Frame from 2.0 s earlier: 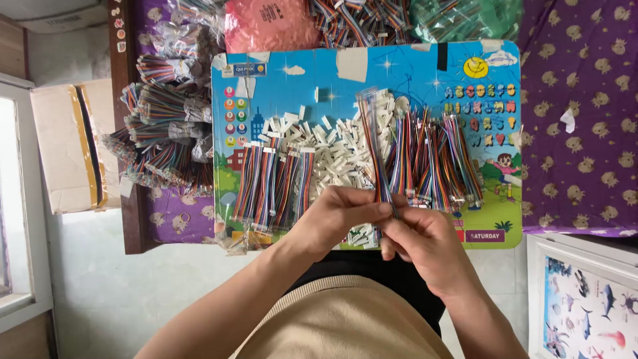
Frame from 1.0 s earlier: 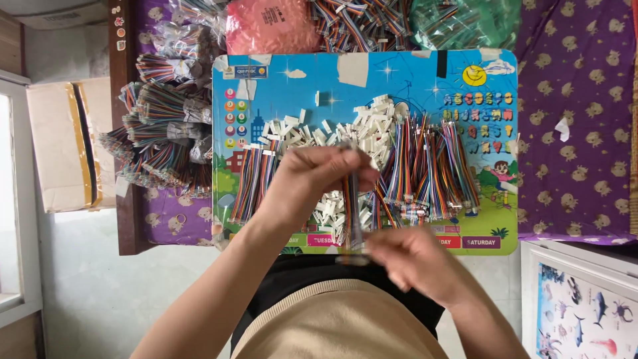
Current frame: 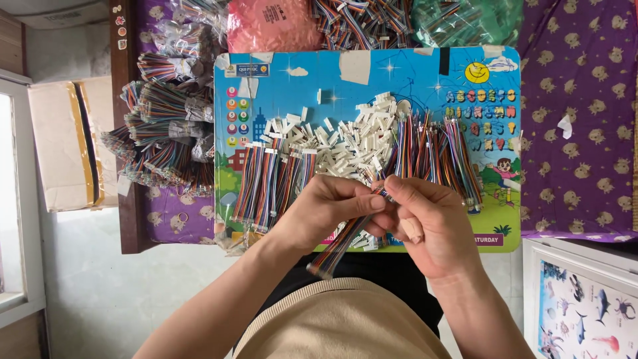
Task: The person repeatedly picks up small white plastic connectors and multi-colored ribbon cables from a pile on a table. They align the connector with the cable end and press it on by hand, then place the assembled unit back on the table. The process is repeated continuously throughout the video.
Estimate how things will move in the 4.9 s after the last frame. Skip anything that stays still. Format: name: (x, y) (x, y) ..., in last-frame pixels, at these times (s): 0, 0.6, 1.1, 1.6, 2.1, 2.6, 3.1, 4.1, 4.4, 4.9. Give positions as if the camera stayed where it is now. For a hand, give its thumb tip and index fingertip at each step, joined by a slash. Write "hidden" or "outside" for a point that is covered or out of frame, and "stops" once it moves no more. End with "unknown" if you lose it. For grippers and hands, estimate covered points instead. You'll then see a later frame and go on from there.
multi-colored ribbon cable: (350, 231) (347, 238) (327, 244) (319, 246) (322, 242) (323, 241) (329, 241) (340, 223) (341, 222) (302, 180)
small white plastic connector: hidden hidden (376, 209) (380, 228) (381, 232) (380, 233) (380, 227) (377, 220) (367, 219) hidden
left hand: (389, 204)/(384, 216) (390, 205)/(390, 213) (372, 235)/(371, 242) (366, 245)/(369, 248) (370, 245)/(372, 247) (367, 245)/(370, 246) (369, 240)/(370, 243) (365, 227)/(365, 248) (355, 219)/(358, 237) (320, 175)/(315, 150)
right hand: (393, 183)/(383, 191) (393, 184)/(383, 198) (385, 217)/(373, 198) (388, 230)/(373, 219) (389, 235)/(376, 223) (388, 233)/(375, 225) (382, 230)/(376, 222) (378, 224)/(377, 215) (369, 226)/(366, 215) (474, 202)/(491, 190)

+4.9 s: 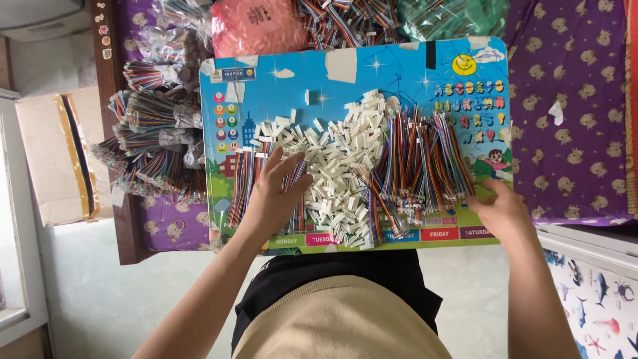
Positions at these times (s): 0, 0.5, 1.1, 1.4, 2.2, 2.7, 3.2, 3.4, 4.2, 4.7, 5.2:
multi-colored ribbon cable: (460, 162) (487, 151) (371, 182) (350, 198) (342, 233) (325, 256) (316, 264) (311, 257) (314, 253) (319, 251) (328, 252)
small white plastic connector: hidden hidden hidden hidden hidden (369, 213) (373, 238) (381, 241) (384, 242) (385, 235) (377, 242)
left hand: (310, 178)/(304, 153) (360, 206)/(366, 199) (379, 197)/(387, 200) (345, 153)/(361, 152) (378, 203)/(380, 214) (365, 247)/(366, 252) (361, 260)/(367, 265) (363, 253)/(362, 264) (368, 253)/(362, 263) (369, 245)/(359, 259) (358, 246)/(351, 266)
right hand: (466, 196)/(483, 183) (487, 205)/(490, 212) (376, 239)/(381, 261) (365, 263)/(361, 278) (403, 182)/(381, 191) (378, 226)/(365, 202) (386, 244)/(370, 232) (391, 243)/(378, 233) (393, 246)/(379, 235) (388, 237)/(384, 234) (377, 246)/(377, 240)

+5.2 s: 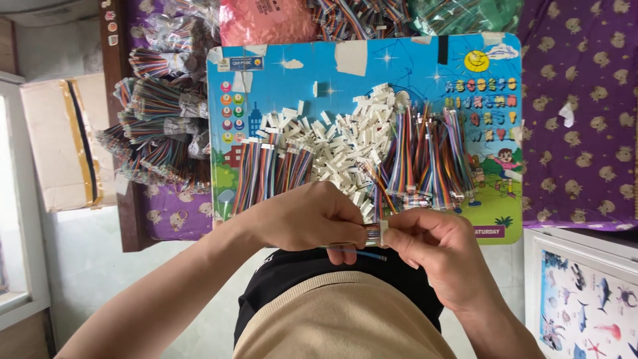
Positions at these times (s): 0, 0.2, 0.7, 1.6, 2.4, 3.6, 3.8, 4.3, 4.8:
multi-colored ribbon cable: (334, 242) (337, 243) (345, 219) (328, 214) (327, 213) (268, 187) hidden hidden hidden
multi-colored ribbon cable: hidden hidden hidden hidden hidden hidden hidden (475, 156) (415, 161)
small white plastic connector: (384, 233) (381, 232) (390, 218) (394, 213) (389, 210) hidden hidden hidden hidden
left hand: (366, 237)/(357, 256) (363, 238)/(352, 258) (367, 225)/(348, 243) (371, 223)/(362, 234) (373, 216)/(371, 227) (283, 160)/(280, 152) (303, 165)/(304, 163) (357, 191)/(361, 194) (415, 219)/(434, 209)
right hand: (384, 237)/(383, 232) (381, 237)/(376, 232) (394, 223)/(392, 213) (399, 216)/(398, 206) (394, 215)/(390, 206) (470, 183)/(480, 180) (494, 185)/(489, 182) (475, 185)/(489, 187) (443, 211)/(441, 205)

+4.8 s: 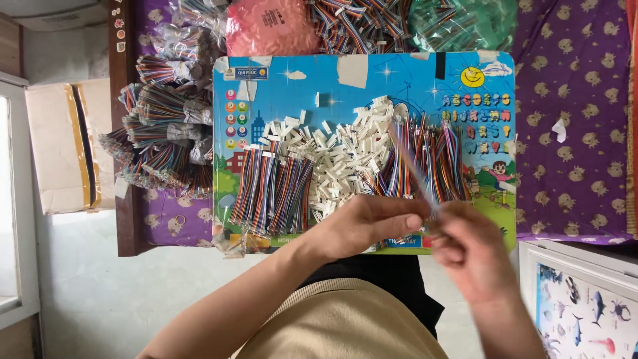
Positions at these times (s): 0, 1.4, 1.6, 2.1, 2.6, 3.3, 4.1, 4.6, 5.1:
multi-colored ribbon cable: (414, 172) (355, 247) (354, 244) (349, 242) (340, 248) (321, 262) stops
small white plastic connector: hidden hidden hidden hidden (390, 214) (382, 243) (383, 247) (386, 244) (378, 247)
left hand: (415, 225)/(433, 218) (400, 220)/(393, 232) (395, 220)/(397, 227) (390, 214)/(389, 226) (372, 237)/(377, 247) (366, 258)/(366, 268) (368, 255)/(362, 266) (371, 254)/(363, 265) (367, 252)/(357, 266)
right hand: (441, 220)/(439, 215) (398, 193)/(390, 203) (399, 191)/(388, 210) (395, 188)/(385, 227) (389, 233)/(384, 192) (390, 249)/(381, 239) (392, 251)/(381, 242) (389, 249)/(382, 239) (373, 253)/(374, 250)

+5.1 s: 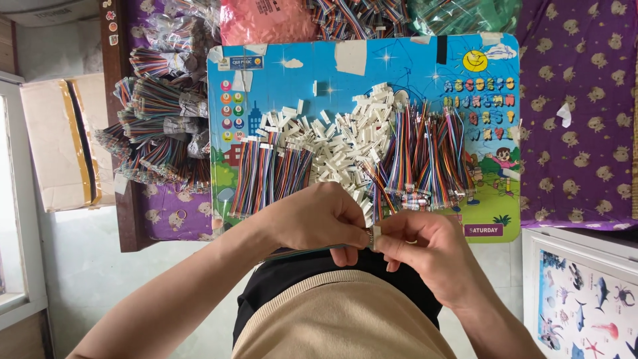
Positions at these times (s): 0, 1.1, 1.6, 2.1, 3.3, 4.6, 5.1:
multi-colored ribbon cable: (317, 249) (310, 225) (262, 178) (268, 163) (265, 185) stops
multi-colored ribbon cable: hidden hidden hidden hidden hidden (408, 164) (384, 152)
small white plastic connector: (377, 237) (365, 212) (277, 149) (280, 147) (282, 151) stops
handful of white plastic connectors: hidden hidden (369, 105) (355, 105) (385, 175) (424, 232) hidden
left hand: (367, 242)/(356, 257) (352, 212)/(341, 222) (277, 163)/(266, 154) (284, 165)/(272, 156) (364, 161)/(365, 166) (407, 187)/(404, 194) (398, 200)/(402, 208)
right hand: (373, 243)/(373, 240) (366, 218)/(367, 210) (337, 94)/(376, 64) (337, 103)/(350, 111) (407, 140)/(391, 160) (408, 209)/(423, 240) (390, 214)/(397, 234)

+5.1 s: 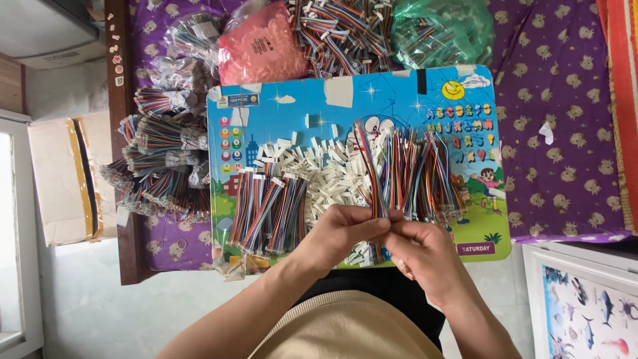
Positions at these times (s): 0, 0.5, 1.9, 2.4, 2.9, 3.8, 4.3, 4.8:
multi-colored ribbon cable: (373, 179) (356, 218) (360, 262) (364, 263) (363, 262) (359, 259) (356, 254) (348, 252)
handful of white plastic connectors: hidden hidden (422, 229) (415, 229) (414, 231) (409, 223) (408, 220) (417, 226)
left hand: (388, 224)/(393, 232) (365, 179)/(375, 181) (403, 230)/(392, 247) (406, 236)/(397, 250) (404, 229)/(395, 246) (407, 226)/(388, 249) (396, 213)/(388, 230) (391, 221)/(387, 230)
right hand: (383, 237)/(390, 256) (379, 251)/(368, 259) (392, 212)/(386, 209) (390, 204)/(380, 205) (390, 203)/(384, 208) (384, 196)/(375, 201) (377, 191)/(370, 196) (401, 191)/(390, 221)

